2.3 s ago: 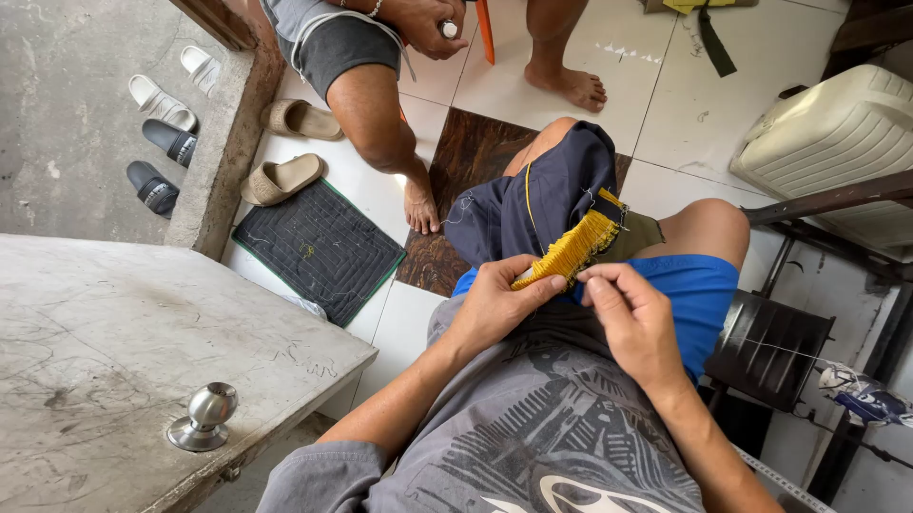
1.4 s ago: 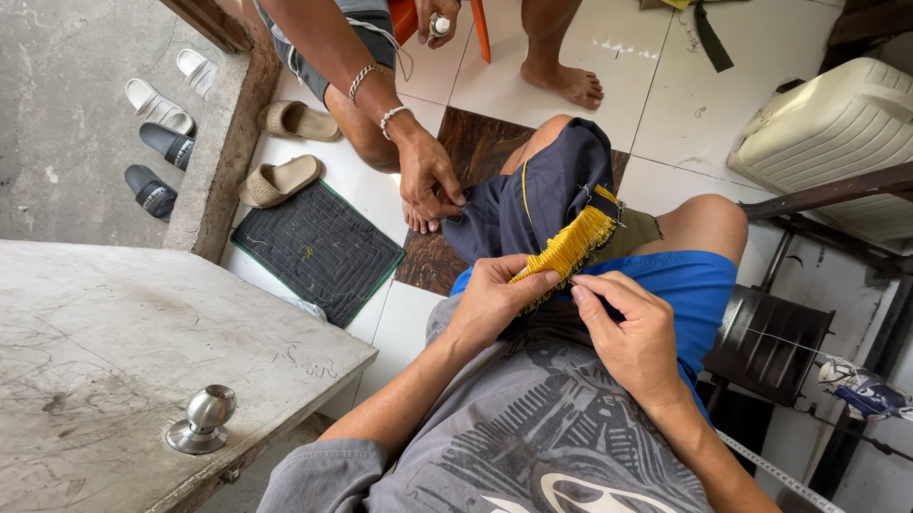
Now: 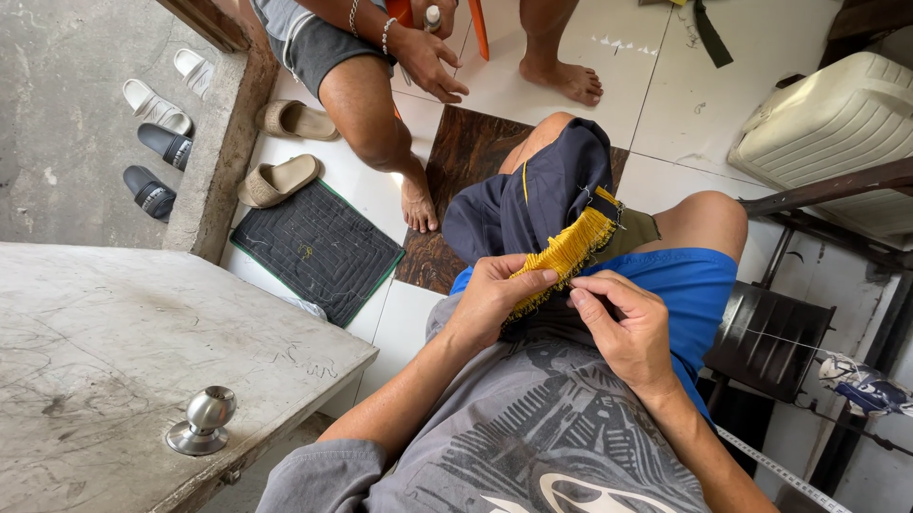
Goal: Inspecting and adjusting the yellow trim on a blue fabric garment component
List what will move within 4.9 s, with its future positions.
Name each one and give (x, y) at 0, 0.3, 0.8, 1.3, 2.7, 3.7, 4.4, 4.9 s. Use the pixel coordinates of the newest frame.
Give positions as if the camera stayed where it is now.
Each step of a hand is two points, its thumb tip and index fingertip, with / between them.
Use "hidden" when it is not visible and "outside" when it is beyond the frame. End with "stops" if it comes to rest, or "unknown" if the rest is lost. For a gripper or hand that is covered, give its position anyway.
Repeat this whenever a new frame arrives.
left hand: (550, 275)/(550, 275) (552, 274)/(553, 274) (553, 274)/(553, 274) (551, 276)/(552, 275) (570, 293)/(568, 297) (556, 304)/(554, 306) (560, 289)/(570, 289) (572, 293)/(564, 305)
right hand: (572, 291)/(570, 288) (574, 289)/(571, 284) (576, 290)/(569, 284) (574, 288)/(571, 286) (586, 293)/(582, 277) (612, 229)/(625, 255) (593, 308)/(588, 285) (593, 301)/(582, 280)

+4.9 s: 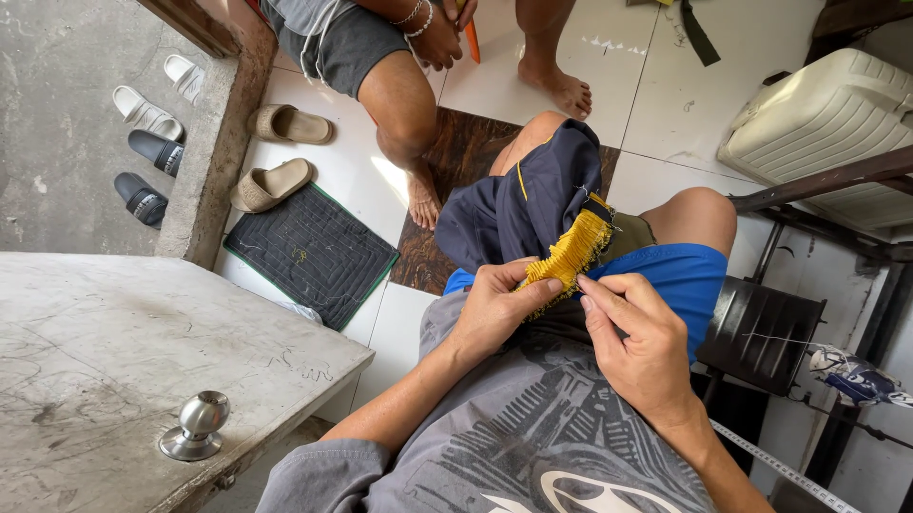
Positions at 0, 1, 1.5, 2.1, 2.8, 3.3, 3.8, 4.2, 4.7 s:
navy garment with yellow elastic trim: (534, 217) (537, 216) (536, 216) (538, 224) (538, 227) (554, 234) (561, 244) (532, 225) (532, 226)
small blue seam ripper: hidden hidden hidden (612, 303) (593, 319) hidden hidden hidden hidden
left hand: (566, 289)/(558, 301) (558, 274)/(558, 282) (575, 283)/(573, 285) (564, 304)/(549, 323) (566, 305)/(554, 313) (580, 314)/(567, 291) (568, 325)/(569, 315) (552, 285)/(562, 284) (557, 295)/(563, 295)
right hand: (587, 296)/(576, 276) (583, 290)/(575, 279) (610, 272)/(595, 270) (586, 296)/(584, 283) (573, 305)/(573, 313) (643, 256)/(632, 294) (672, 186)/(670, 202) (664, 254)/(647, 243) (590, 300)/(588, 285)

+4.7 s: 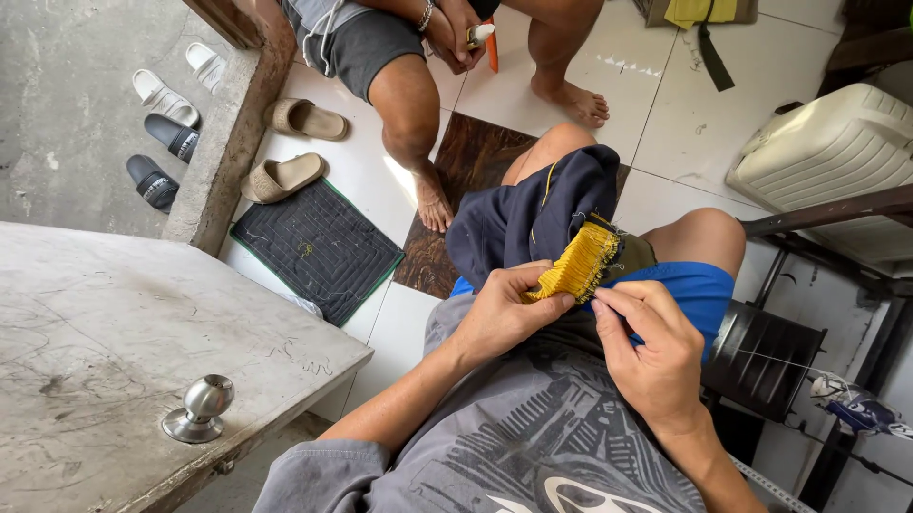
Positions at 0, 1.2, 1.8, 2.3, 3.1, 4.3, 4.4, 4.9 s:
small blue seam ripper: hidden (627, 304) (622, 310) hidden hidden (611, 323) (610, 328) hidden
left hand: (567, 301)/(572, 301) (583, 315)/(569, 324) (568, 322)/(557, 325) (562, 306)/(574, 300) (567, 308)/(577, 305) (572, 320)/(561, 329) (573, 323)/(561, 330) (558, 317)/(561, 325)
right hand: (600, 307)/(599, 292) (603, 291)/(603, 291) (602, 296)/(599, 303) (603, 320)/(604, 308) (599, 315)/(603, 308) (601, 310)/(598, 309) (596, 310)/(595, 309) (659, 296)/(650, 297)

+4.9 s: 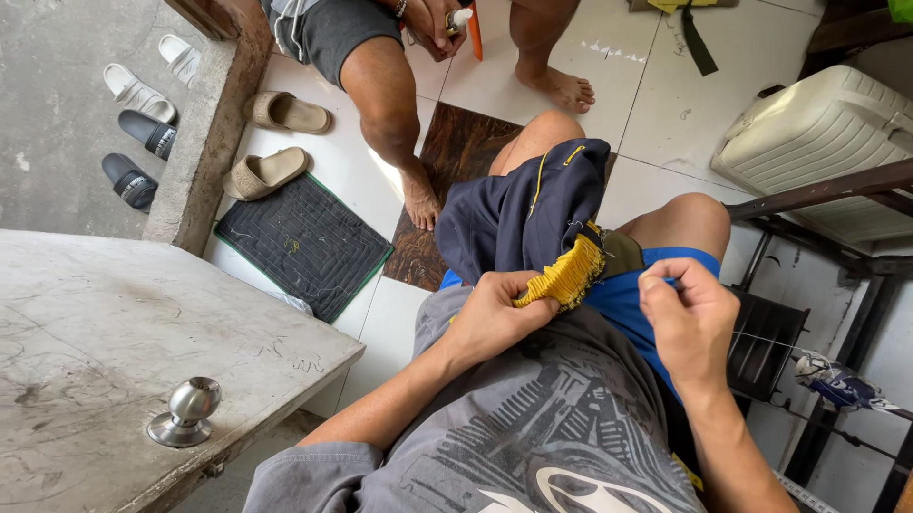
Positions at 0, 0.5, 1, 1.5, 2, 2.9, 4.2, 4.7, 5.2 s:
navy garment with yellow elastic trim: (534, 228) (535, 223) (535, 223) (543, 223) (551, 223) (555, 232) (551, 231) (540, 226) (535, 236)
small blue seam ripper: hidden hidden hidden hidden hidden hidden hidden (663, 250) (611, 318)
left hand: (552, 308)/(555, 315) (566, 302)/(575, 292) (566, 306)/(571, 302) (596, 301)/(585, 313) (592, 308)/(587, 318) (568, 308)/(562, 306) (533, 283)/(537, 279) (561, 293)/(553, 297) (558, 292)/(560, 303)
right hand: (651, 285)/(642, 285) (598, 314)/(599, 301) (592, 313)/(596, 305) (627, 289)/(613, 292) (648, 292)/(642, 282) (685, 262)/(681, 276) (586, 238)/(579, 224) (628, 247)/(655, 207) (585, 294)/(579, 289)

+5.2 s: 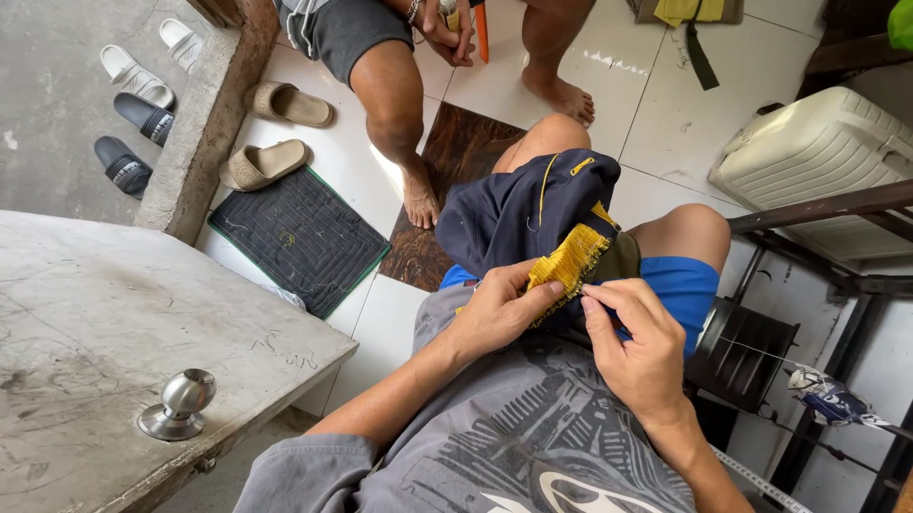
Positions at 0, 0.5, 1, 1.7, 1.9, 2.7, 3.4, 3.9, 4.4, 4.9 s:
small blue seam ripper: (613, 319) (612, 315) (614, 318) hidden hidden (610, 299) hidden hidden hidden hidden
left hand: (560, 291)/(561, 302) (557, 296)/(560, 304) (558, 293)/(558, 306) (568, 279)/(563, 303) (570, 283)/(565, 304) (567, 289)/(562, 301) (561, 292)/(567, 288) (558, 291)/(565, 286) (558, 285)/(568, 282) (568, 303)/(567, 307)
right hand: (588, 293)/(582, 288) (590, 295)/(583, 288) (592, 297)/(582, 290) (587, 292)/(581, 289) (591, 292)/(588, 288) (587, 291)/(585, 289) (592, 308)/(590, 295) (589, 307)/(587, 295) (587, 297)/(589, 288) (702, 256)/(693, 255)

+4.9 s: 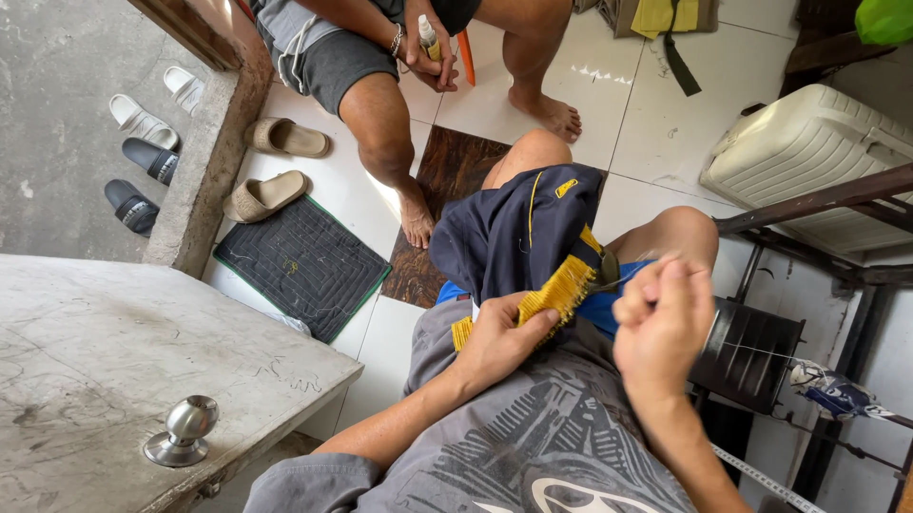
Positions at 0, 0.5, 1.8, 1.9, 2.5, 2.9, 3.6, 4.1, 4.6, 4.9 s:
small blue seam ripper: hidden (588, 322) (636, 300) hidden hidden hidden hidden (612, 312) hidden hidden
left hand: (555, 318)/(556, 323) (555, 321)/(538, 328) (552, 311)/(551, 312) (551, 308)/(561, 305) (553, 311)/(563, 302) (552, 313)/(563, 301) (558, 325)/(570, 322) (560, 327)/(561, 326) (552, 329)/(551, 334) (555, 323)/(552, 328)
right hand: (677, 265)/(668, 264) (565, 315)/(564, 316) (640, 271)/(613, 267) (633, 306)/(620, 297) (586, 320)/(584, 307) (585, 320)/(582, 305) (707, 269)/(697, 274) (584, 312)/(586, 304) (636, 275)/(628, 316) (585, 272)/(596, 294)

